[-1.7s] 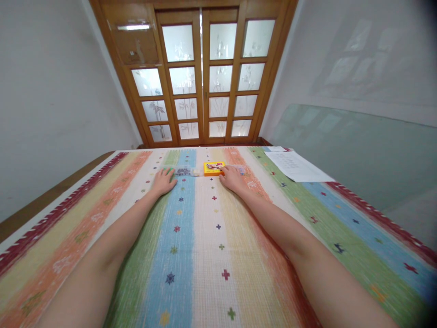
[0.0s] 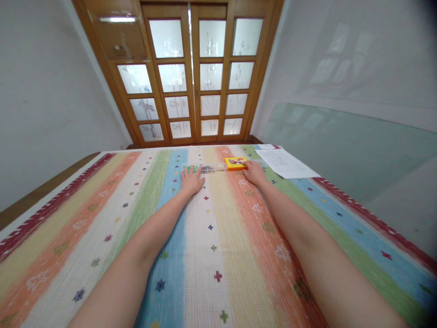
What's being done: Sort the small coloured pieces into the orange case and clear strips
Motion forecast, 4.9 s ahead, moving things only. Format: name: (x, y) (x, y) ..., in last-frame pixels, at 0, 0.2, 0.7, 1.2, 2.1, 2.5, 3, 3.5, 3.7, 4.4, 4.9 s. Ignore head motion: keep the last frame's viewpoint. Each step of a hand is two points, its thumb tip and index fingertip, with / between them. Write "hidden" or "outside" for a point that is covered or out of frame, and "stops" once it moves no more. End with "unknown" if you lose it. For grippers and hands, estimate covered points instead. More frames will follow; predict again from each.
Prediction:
left hand: (204, 179)/(200, 167) (205, 178)/(201, 166) (205, 174)/(201, 163) (205, 173)/(201, 163) (203, 182)/(205, 175) (199, 197)/(198, 183) unknown
right hand: (245, 170)/(243, 164) (245, 170)/(243, 163) (246, 169)/(244, 162) (245, 167)/(243, 162) (232, 172)/(229, 170) (204, 198)/(204, 184) unknown

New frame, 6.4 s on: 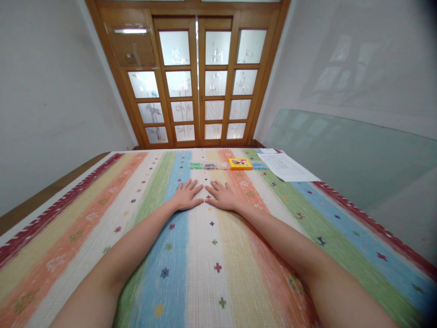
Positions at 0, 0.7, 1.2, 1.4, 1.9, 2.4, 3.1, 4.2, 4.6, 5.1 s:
orange case with cartoon lid: (240, 164) (240, 164) (240, 164) (240, 164) (240, 164) (240, 164) (239, 164) (209, 168) (203, 169) (203, 169)
clear box of green pieces: (197, 166) (197, 166) (197, 166) (197, 166) (197, 166) (197, 166) (197, 165) (165, 172) (159, 173) (156, 173)
clear box of dark pieces: (211, 166) (211, 166) (211, 166) (211, 166) (211, 166) (211, 166) (210, 165) (178, 171) (170, 172) (170, 172)
small clear box for yellow pieces: (223, 166) (223, 166) (223, 166) (223, 166) (223, 166) (223, 166) (223, 165) (192, 171) (185, 171) (185, 171)
clear box for blue pieces: (259, 166) (259, 166) (259, 166) (259, 166) (259, 166) (259, 166) (257, 163) (229, 169) (222, 171) (223, 169)

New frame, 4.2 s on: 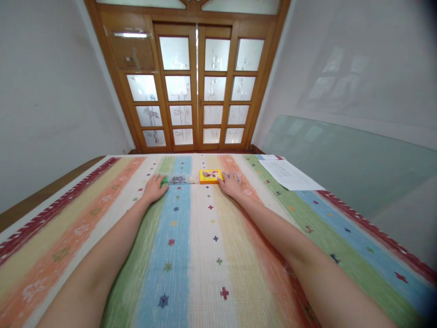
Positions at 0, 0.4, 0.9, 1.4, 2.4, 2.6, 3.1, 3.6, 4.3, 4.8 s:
clear box of green pieces: (163, 179) (157, 180) stops
clear box of dark pieces: (178, 179) (170, 181) stops
clear box for blue pieces: (232, 177) (224, 179) (226, 177) (217, 174) (191, 189) (191, 190) (191, 185) (191, 186) (188, 185) (187, 185)
bunch of small blue pieces: hidden (223, 179) (225, 178) (217, 174) (191, 191) (192, 192) (187, 191) (187, 199) stops
left hand: (168, 186)/(165, 177) (160, 184)/(158, 177) (174, 186)/(177, 181) (195, 194)/(197, 188) (193, 195)/(189, 185) (190, 195)/(189, 180) (185, 193)/(186, 174) (180, 192)/(188, 176) (181, 182)/(183, 172) (190, 186)/(185, 177)
right hand: (220, 178)/(223, 174) (224, 183)/(223, 176) (227, 180)/(228, 175) (219, 175)/(216, 171) (197, 187)/(193, 183) (200, 185)/(196, 181) (204, 184)/(199, 176) (202, 188)/(197, 183) (194, 193)/(188, 179) (193, 195)/(190, 182)

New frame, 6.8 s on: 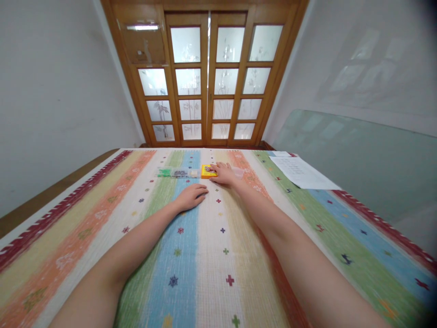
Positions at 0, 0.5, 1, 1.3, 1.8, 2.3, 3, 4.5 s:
left hand: (205, 197)/(210, 193) (201, 193)/(205, 191) (201, 193)/(205, 190) (199, 188)/(202, 185) (190, 178)/(186, 178) (189, 177)/(186, 172) (189, 174)/(186, 172) (192, 172)/(188, 170)
right hand: (211, 179)/(211, 167) (212, 174)/(214, 169) (224, 166)/(223, 169) (222, 164)/(220, 165) (223, 161)/(218, 163) (212, 170)/(212, 169) (213, 173)/(211, 172) (210, 173)/(209, 165)

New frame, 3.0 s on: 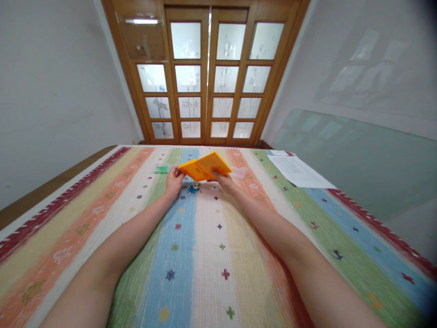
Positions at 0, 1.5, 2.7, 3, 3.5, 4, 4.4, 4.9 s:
orange case with cartoon lid: (204, 167) (203, 168) (196, 172) (201, 171) (210, 171) (212, 169) stops
left hand: (187, 172)/(184, 169) (190, 169)/(186, 167) (186, 170)/(187, 167) (189, 171)/(191, 170) (202, 192)/(201, 184) (205, 200)/(209, 193) (204, 198)/(204, 196) (197, 186)/(196, 187)
right hand: (212, 170)/(209, 169) (208, 170)/(208, 162) (200, 183)/(198, 172) (210, 176)/(206, 169) (218, 176)/(212, 171) (205, 175)/(203, 170) (194, 173)/(193, 166) (199, 175)/(198, 168)

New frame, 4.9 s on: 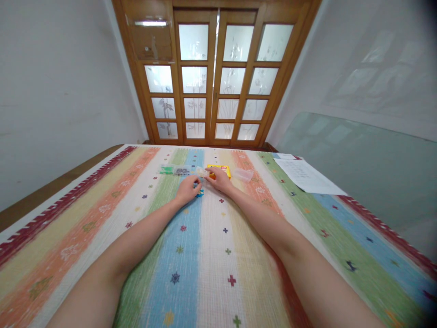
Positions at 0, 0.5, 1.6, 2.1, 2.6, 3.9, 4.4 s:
left hand: (203, 188)/(202, 188) (202, 180)/(197, 173) (199, 184)/(198, 169) (192, 183)/(199, 170) (193, 182)/(198, 167) (182, 178)/(183, 172) (175, 174)/(173, 170)
right hand: (205, 176)/(204, 170) (207, 181)/(205, 176) (209, 177)/(205, 173) (212, 177)/(208, 172) (213, 177)/(207, 172) (201, 174)/(196, 169) (184, 182)/(182, 172)

